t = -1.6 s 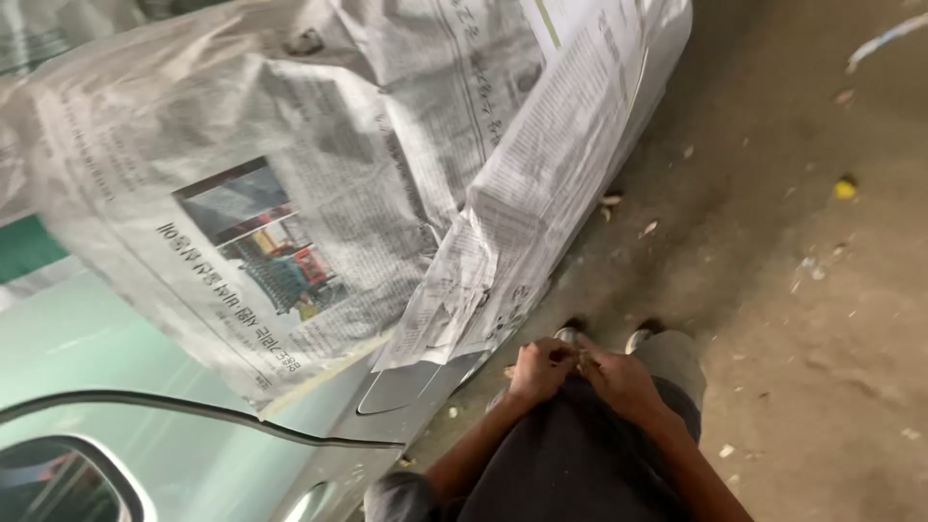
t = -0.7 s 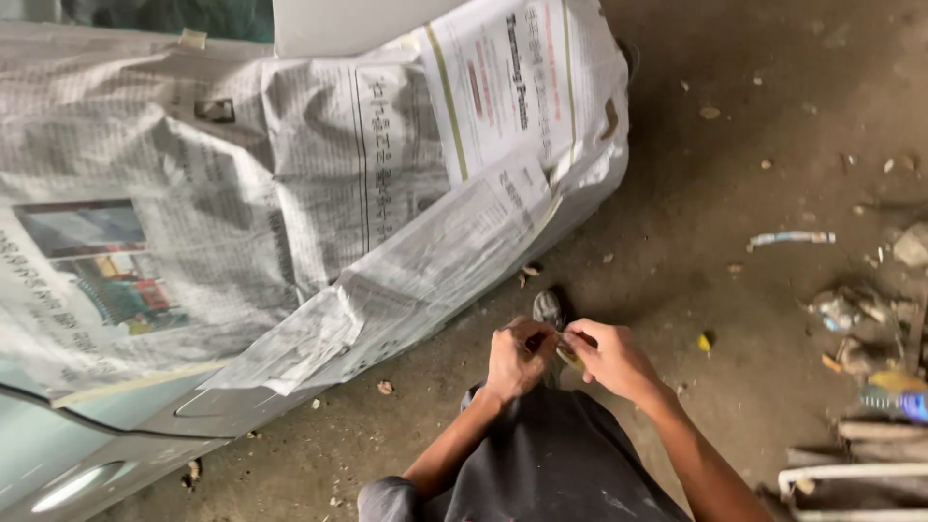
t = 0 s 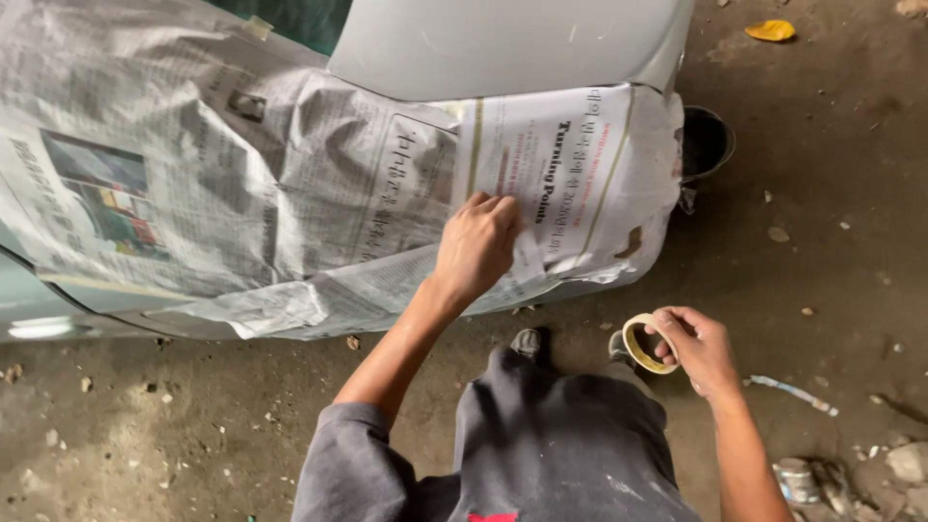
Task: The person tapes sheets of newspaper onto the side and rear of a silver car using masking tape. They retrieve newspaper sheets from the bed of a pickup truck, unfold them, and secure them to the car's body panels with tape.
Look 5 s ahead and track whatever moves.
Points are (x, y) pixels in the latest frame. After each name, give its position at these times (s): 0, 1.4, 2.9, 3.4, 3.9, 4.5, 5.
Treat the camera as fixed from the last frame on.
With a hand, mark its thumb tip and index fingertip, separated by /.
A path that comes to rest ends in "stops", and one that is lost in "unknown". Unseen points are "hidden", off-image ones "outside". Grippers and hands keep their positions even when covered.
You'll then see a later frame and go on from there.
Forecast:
roll of cream masking tape: (651, 344) (704, 335) (381, 370) (381, 369) (358, 328) (477, 241) (369, 250)
left hand: (519, 222)/(509, 224) (685, 341)/(678, 341) (188, 308)/(175, 310) (176, 300)/(113, 311) (358, 346)/(355, 332) (308, 341)/(302, 338) (302, 297)/(267, 305)
right hand: (663, 317)/(655, 316) (706, 343)/(684, 327) (382, 367)/(385, 366) (379, 365)/(382, 363) (379, 335)/(351, 309) (482, 266)/(492, 241) (357, 278)/(345, 272)

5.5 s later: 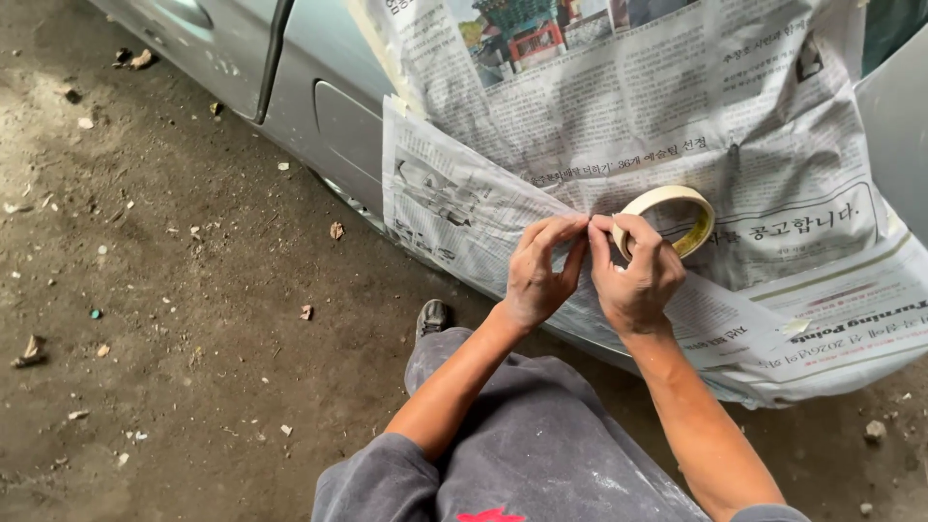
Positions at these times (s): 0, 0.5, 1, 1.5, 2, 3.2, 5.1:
roll of cream masking tape: (664, 225) (669, 228) (669, 226) (672, 226) (841, 485) outside hidden
left hand: (582, 239)/(571, 214) (586, 236)/(588, 217) (596, 235)/(602, 225) (605, 213)/(573, 160) (777, 388)/(768, 377) outside outside
right hand: (591, 224)/(622, 219) (601, 240)/(626, 221) (604, 235)/(632, 213) (608, 233)/(634, 210) (839, 492)/(842, 473) outside unknown

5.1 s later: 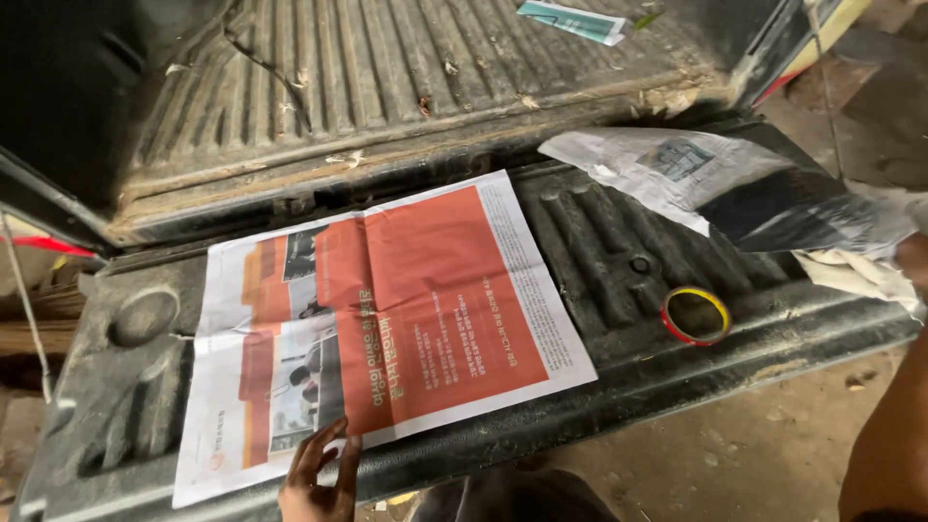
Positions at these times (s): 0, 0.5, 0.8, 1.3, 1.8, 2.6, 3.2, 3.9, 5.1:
left hand: (361, 438)/(347, 417) (356, 441)/(351, 417) (424, 484)/(429, 435) outside outside outside outside outside outside

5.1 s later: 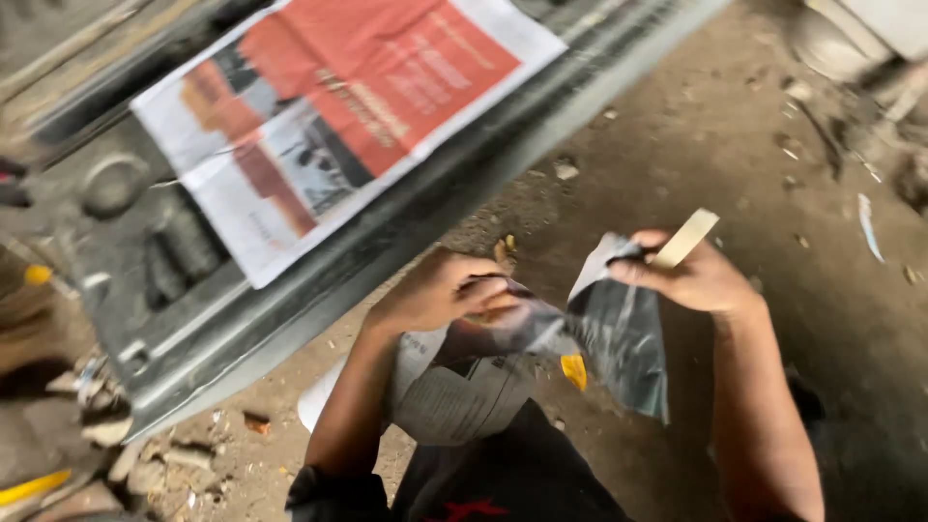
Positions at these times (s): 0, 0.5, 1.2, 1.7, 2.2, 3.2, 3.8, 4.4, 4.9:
roll of cream masking tape: (684, 239) (499, 17) (847, 193) outside outside outside outside outside outside
torn newspaper sheet with colour photos: (457, 362) (403, 305) (744, 168) outside outside outside outside outside outside
dark scrap of newspaper: (624, 326) (424, 69) hidden hidden hidden hidden hidden hidden hidden
left hand: (501, 299)/(499, 298) (395, 251)/(398, 245) (789, 101)/(780, 106) outside outside outside outside outside outside
right hand: (620, 275)/(617, 262) (442, 9)/outside (793, 188)/(790, 167) outside outside outside outside outside outside

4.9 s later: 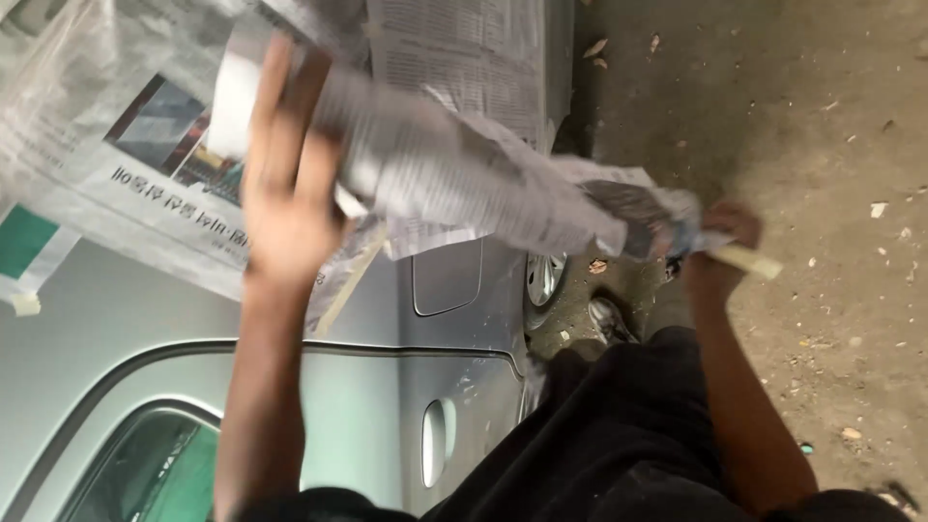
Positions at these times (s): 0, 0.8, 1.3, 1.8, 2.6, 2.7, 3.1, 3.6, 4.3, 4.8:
roll of cream masking tape: (742, 260) (536, 286) (546, 278) (555, 278) (566, 270) (563, 271) (548, 278) (556, 257) (572, 299) (567, 261)
torn newspaper sheet with colour photos: (450, 167) (418, 289) (425, 262) (457, 254) (472, 253) (470, 254) (454, 273) (432, 291) (437, 297) (435, 303)
left hand: (359, 146)/(337, 145) (364, 388)/(367, 372) (514, 311)/(506, 264) (512, 299)/(509, 251) (496, 318)/(515, 254) (498, 318)/(512, 252) (486, 299)/(465, 259) (473, 327)/(448, 292) (468, 338)/(440, 301) (465, 339)/(438, 303)
right hand: (681, 220)/(697, 222) (484, 293)/(526, 241) (495, 298)/(538, 240) (505, 299)/(548, 235) (522, 273)/(544, 235) (524, 272)/(542, 239) (505, 283)/(541, 240) (511, 265)/(547, 215) (519, 319)/(535, 288) (520, 266)/(561, 232)

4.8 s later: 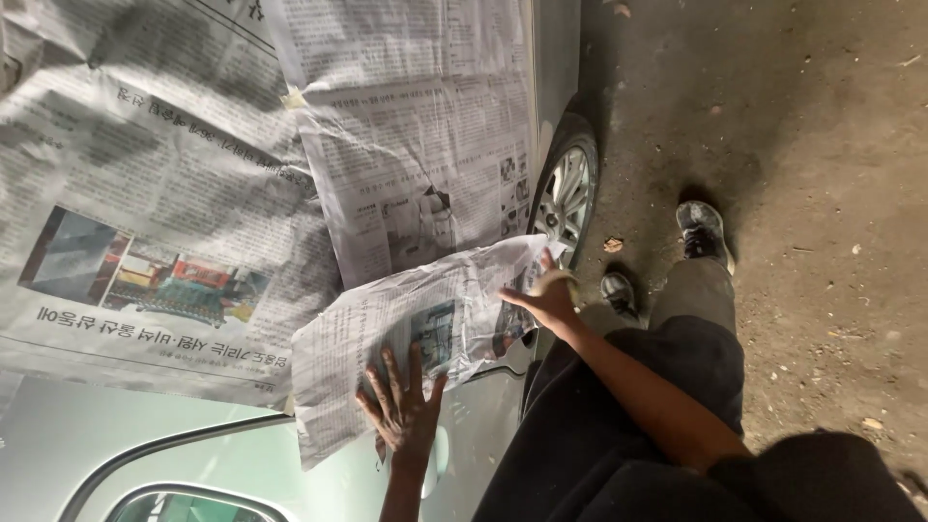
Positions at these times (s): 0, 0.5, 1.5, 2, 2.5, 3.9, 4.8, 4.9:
roll of cream masking tape: (557, 286) (531, 266) (568, 240) (377, 337) (411, 338) (310, 210) (312, 381) (310, 387)
torn newspaper sheet with colour photos: (418, 336) (402, 349) (354, 364) (294, 411) (294, 411) (318, 395) (268, 451) (268, 451)
left hand: (446, 378)/(415, 350) (443, 382)/(416, 352) (373, 327)/(329, 297) (363, 373)/(336, 341) (376, 367)/(375, 357) (345, 342)/(295, 319) (323, 435)/(299, 432) (321, 441)/(300, 441)
right hand: (505, 295)/(553, 249) (488, 283)/(515, 284) (517, 246)/(548, 263) (413, 351)/(406, 338) (440, 305)/(460, 313) (312, 280)/(293, 202) (367, 403)/(360, 392) (366, 404)/(359, 393)

